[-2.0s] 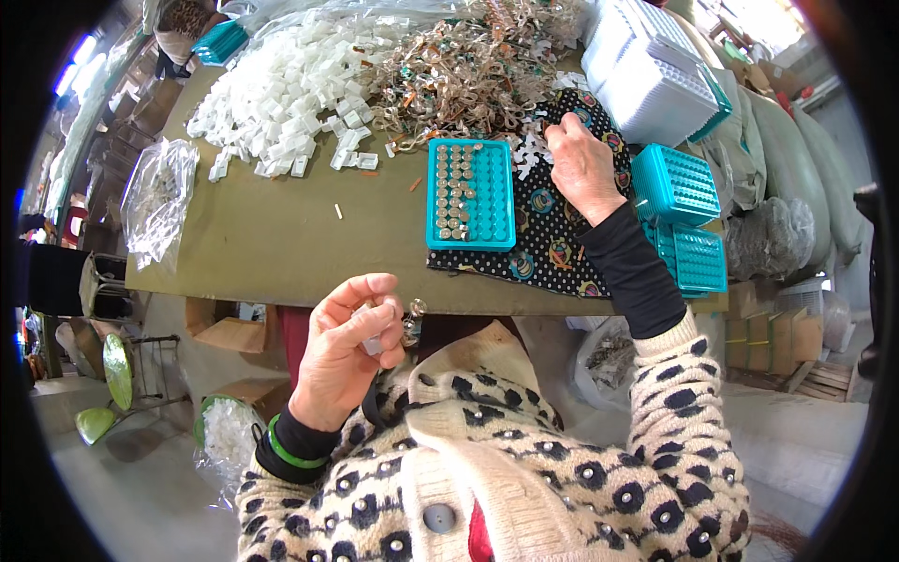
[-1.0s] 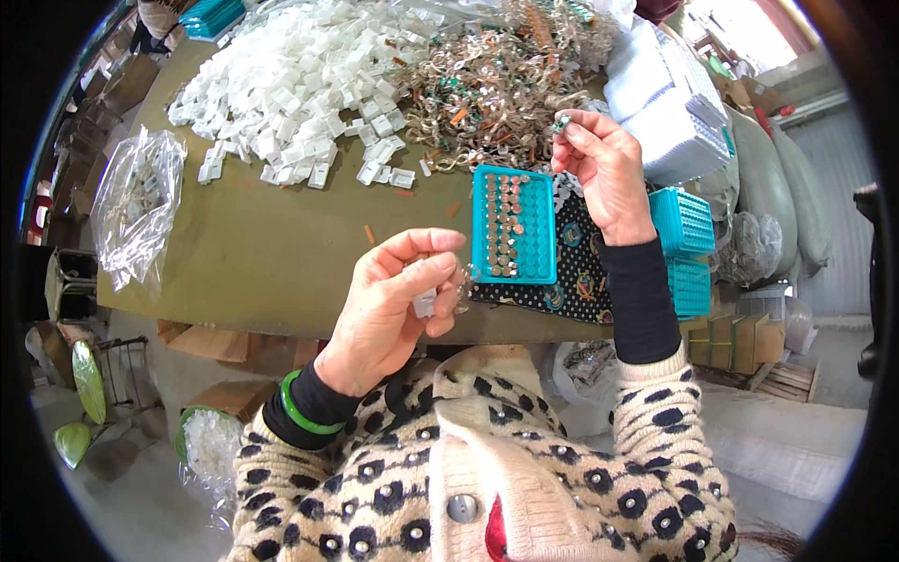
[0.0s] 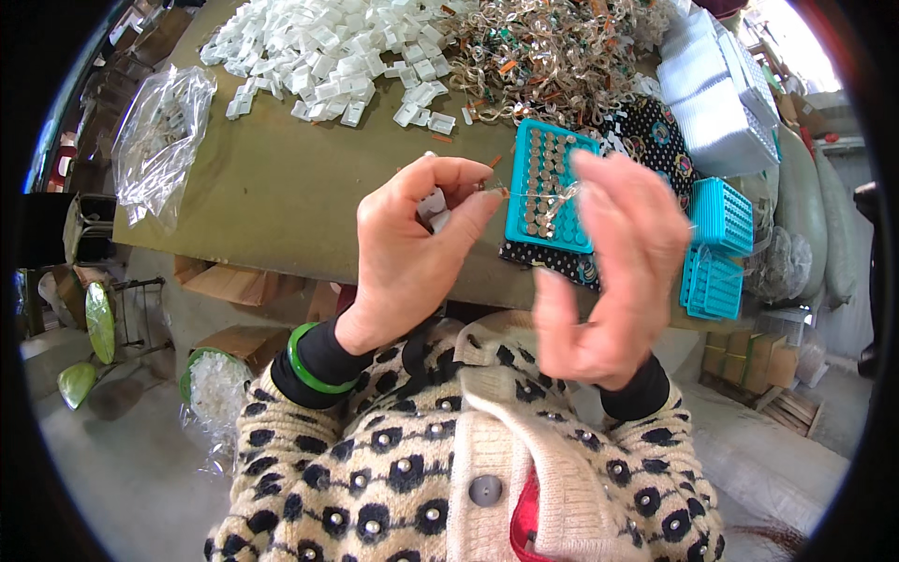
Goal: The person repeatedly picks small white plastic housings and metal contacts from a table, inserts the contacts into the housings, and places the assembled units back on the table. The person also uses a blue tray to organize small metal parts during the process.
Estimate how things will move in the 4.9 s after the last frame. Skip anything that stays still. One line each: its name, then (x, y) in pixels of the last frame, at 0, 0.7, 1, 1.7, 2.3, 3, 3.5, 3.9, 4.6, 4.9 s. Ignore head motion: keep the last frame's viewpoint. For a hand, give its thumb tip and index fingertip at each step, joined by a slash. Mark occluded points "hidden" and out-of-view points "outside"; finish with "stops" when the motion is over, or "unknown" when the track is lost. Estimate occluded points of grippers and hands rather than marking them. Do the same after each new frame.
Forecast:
closed white battery case with wire: (434, 211) (448, 231) (464, 266) (431, 241) hidden hidden (436, 223) (420, 217) (418, 208) (431, 214)
small circuit board with coiled wire: (503, 194) (504, 226) (508, 231) (497, 233) (504, 241) (481, 257) (485, 226) (490, 204) (478, 198) (485, 200)
white hinged plastic housing: (410, 110) (410, 110) (410, 110) (410, 110) (409, 115) (446, 233) (457, 196) (459, 191) (463, 176) (474, 180)
left hand: (492, 201)/(481, 179) (487, 216)/(484, 212) (480, 216)/(484, 219) (468, 208)/(470, 216) (403, 120)/(405, 106) (473, 245)/(471, 207) (465, 229)/(472, 189) (455, 225)/(453, 191) (462, 207)/(454, 187) (475, 207)/(462, 190)
right hand: (569, 253)/(577, 178) (516, 229)/(511, 203) (524, 222)/(516, 206) (510, 242)/(510, 225) (516, 247)/(517, 239) (493, 268)/(501, 258) (499, 237)/(505, 232) (506, 210)/(507, 207) (490, 217)/(484, 205) (502, 221)/(498, 206)

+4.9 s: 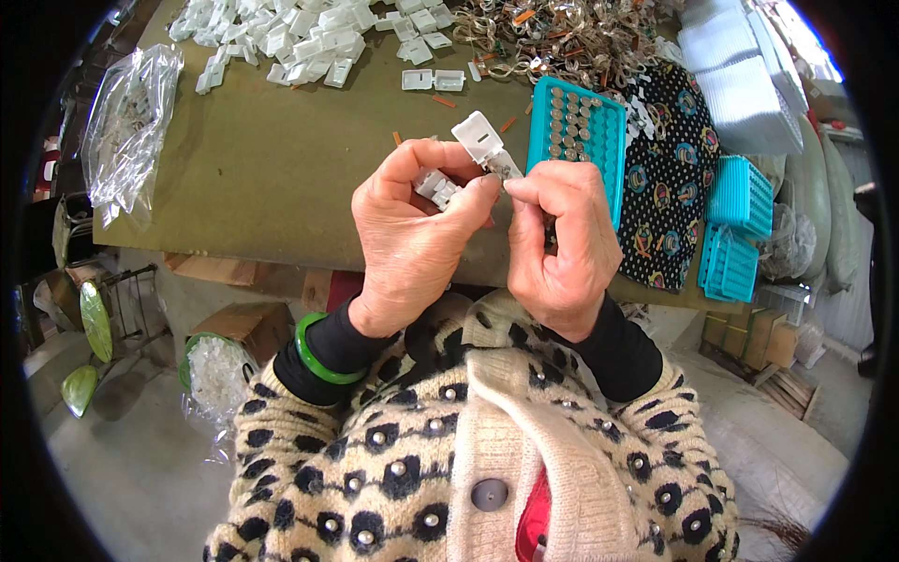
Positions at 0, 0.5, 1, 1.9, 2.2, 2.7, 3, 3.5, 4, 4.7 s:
closed white battery case with wire: (437, 188) (465, 234) (452, 224) (455, 224) (456, 192) (458, 167) (458, 166) (481, 181) (473, 183) (465, 205)
small circuit board with coiled wire: (503, 171) (514, 200) (515, 224) (510, 262) (505, 238) (520, 209) (523, 212) (527, 217) (532, 222) (516, 207)
white hinged plastic housing: (487, 148) (494, 176) (522, 205) (514, 207) (506, 176) (520, 132) (522, 128) (557, 147) (537, 155) (517, 121)
silver button battery: hidden hidden hidden hidden hidden (577, 113) (563, 136) (551, 167) (537, 159) (519, 148)
silver button battery: hidden hidden hidden hidden hidden hidden hidden hidden (585, 128) (519, 143)
left hand: (490, 180)/(474, 159) (484, 190)/(489, 166) (501, 225)/(504, 200) (497, 231)/(494, 209) (497, 207)/(487, 180) (503, 169)/(507, 136) (513, 168)/(510, 131) (539, 189)/(539, 150) (527, 180)/(517, 167) (491, 148)/(508, 123)
right hand: (522, 196)/(520, 180) (519, 215)/(529, 190) (531, 232)/(521, 207) (601, 101)/(602, 96) (595, 122)/(603, 119) (589, 115)/(585, 106) (576, 152)/(582, 136) (571, 168)/(571, 151) (599, 135)/(599, 125) (586, 129)/(580, 112)

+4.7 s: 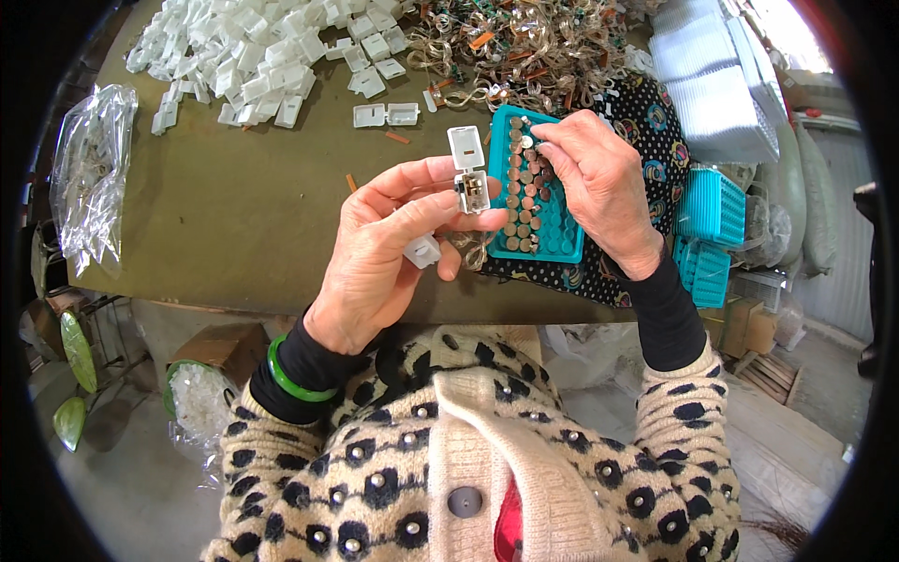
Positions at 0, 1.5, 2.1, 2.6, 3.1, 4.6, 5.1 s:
closed white battery case with wire: (421, 251) (419, 254) (422, 268) (408, 252) hidden (445, 294) (408, 274)
small circuit board with coiled wire: (473, 250) (468, 313) (463, 292) (455, 289) (430, 286) (470, 294) (455, 258)
white hinged plastic housing: (469, 170) (493, 210) (484, 208) (459, 220) (458, 238) (482, 235) (447, 217)
silver button battery: (475, 188) hidden (477, 240) (462, 235) hidden hidden hidden
silver button battery: (475, 183) hidden (478, 232) (461, 226) hidden hidden hidden
silver button battery: (537, 143) (490, 232) (478, 224) (461, 218) hidden hidden hidden
left hand: (446, 191)/(464, 160) (471, 244)/(472, 215) (451, 231)/(456, 207) (436, 228)/(439, 202) (433, 216)/(435, 235) (448, 213)/(440, 242) (430, 224)/(418, 204)
right hand: (548, 154)/(541, 138) (504, 230)/(496, 192) (501, 197)/(496, 153) (471, 206)/(471, 192) (439, 241)/(448, 202) (491, 245)/(447, 213) (601, 168)/(607, 163)

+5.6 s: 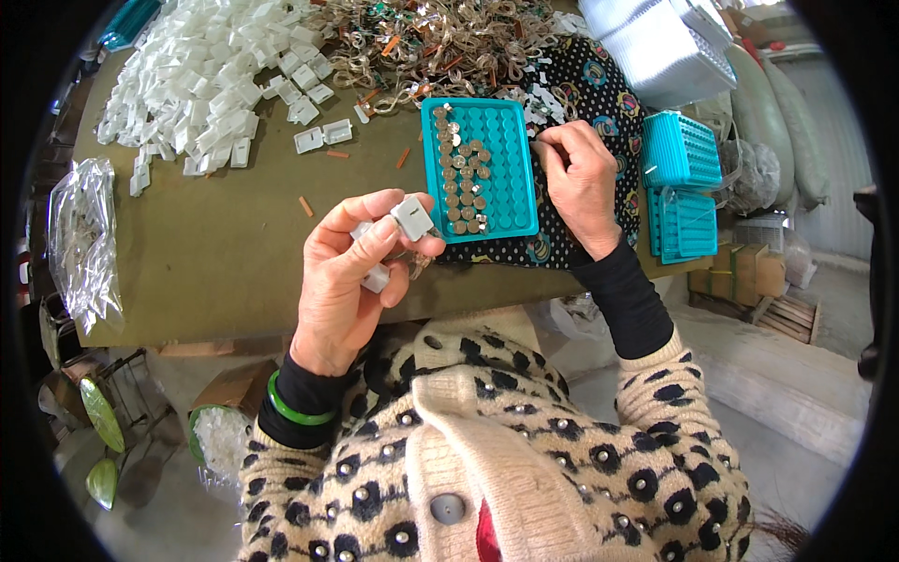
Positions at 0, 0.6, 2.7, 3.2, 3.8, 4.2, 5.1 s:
closed white battery case with wire: (375, 277) (391, 295) (203, 241) hidden hidden hidden hidden
small circuit board with coiled wire: (416, 261) (428, 282) hidden hidden hidden hidden hidden
white hinged plastic housing: (412, 218) (425, 234) (222, 232) hidden hidden hidden hidden
small circuit board with coiled wire: hidden hidden hidden hidden (555, 103) (513, 140) (453, 217)
small white plastic tab: (534, 139) (451, 224) hidden hidden hidden hidden hidden
left hand: (386, 222)/(393, 197) (394, 231)/(411, 204) (236, 213)/(221, 206) (71, 208)/(67, 199) (397, 183)/(408, 170) (489, 151)/(487, 141) (421, 204)/(429, 208)
right hand: (542, 142)/(546, 140) (461, 226)/(472, 217) (479, 222)/(477, 220) (609, 127)/(612, 129) (556, 107)/(559, 98) (530, 151)/(535, 130) (474, 214)/(478, 204)

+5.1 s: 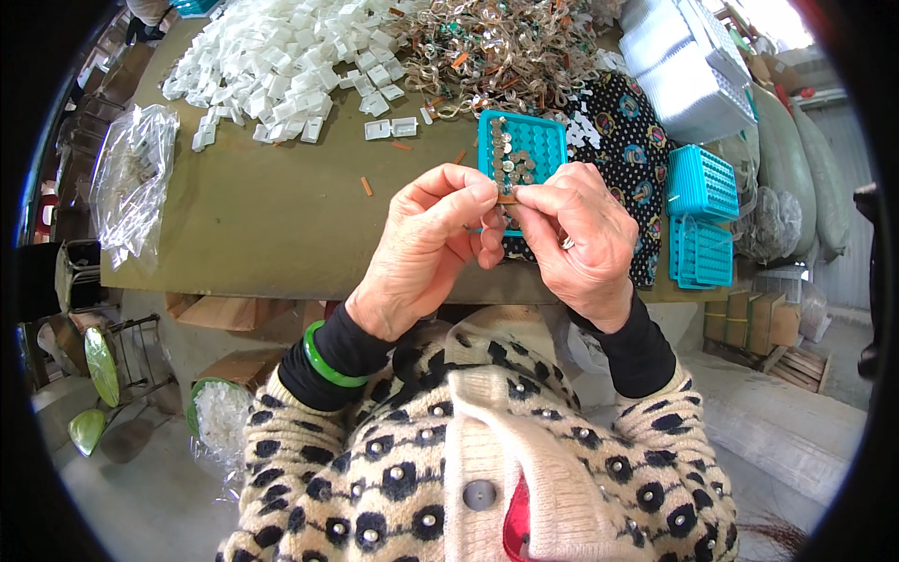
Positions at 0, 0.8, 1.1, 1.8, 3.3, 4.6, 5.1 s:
white hinged plastic housing: (391, 128) (391, 128) (391, 128) (391, 128) (436, 175) stops
small circuit board with coiled wire: (504, 205) (479, 186) (487, 191) (490, 218) (475, 186) (456, 189) (464, 203)
left hand: (480, 188)/(485, 194) (443, 184)/(449, 192) (459, 187)/(468, 189) (466, 191)/(482, 209) (432, 197)/(440, 167) (441, 188)/(429, 174) (432, 191)/(426, 172)
right hand: (519, 208)/(526, 196) (497, 191)/(503, 191) (498, 195)/(508, 199) (511, 217)/(516, 204) (489, 197)/(488, 185) (479, 198)/(470, 194) (467, 206)/(475, 197)

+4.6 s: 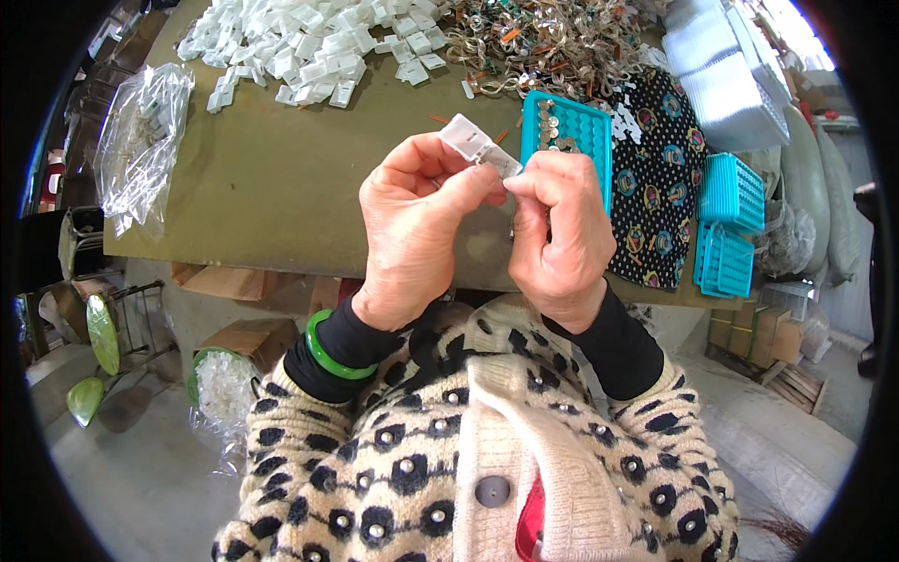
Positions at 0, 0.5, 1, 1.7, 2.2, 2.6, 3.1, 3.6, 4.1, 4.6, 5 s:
white hinged plastic housing: (480, 148) (479, 152) (466, 161) (465, 163) (459, 204) (514, 173) (522, 180) (519, 181) (481, 172) (501, 153) (510, 161)
small circuit board with coiled wire: (503, 170) (509, 186) (506, 206) (482, 225) (496, 237) (513, 251) (512, 195) (509, 200) (492, 238) (501, 230) (501, 244)
silver button battery: hidden hidden hidden (564, 144) (596, 152) (575, 164) (522, 193) (520, 199) (513, 186) (506, 173) (513, 183)
silver button battery: hidden hidden hidden hidden hidden hidden hidden hidden (549, 108) (530, 158) (527, 168)
left hand: (487, 167)/(474, 151) (478, 170)/(471, 149) (467, 177)/(472, 148) (463, 182)/(476, 159) (458, 219)/(468, 193) (508, 204)/(511, 166) (518, 214)/(519, 178) (513, 214)/(512, 182) (483, 188)/(486, 175) (479, 174)/(497, 146) (487, 181)/(502, 160)
right hand: (525, 183)/(520, 177) (512, 189)/(521, 181) (550, 180)/(559, 170) (574, 151)/(578, 149) (599, 157)/(600, 149) (581, 170)/(583, 162) (536, 198)/(533, 184) (535, 202)/(533, 191) (571, 118)/(556, 103) (540, 159)/(543, 147) (530, 174)/(539, 159)

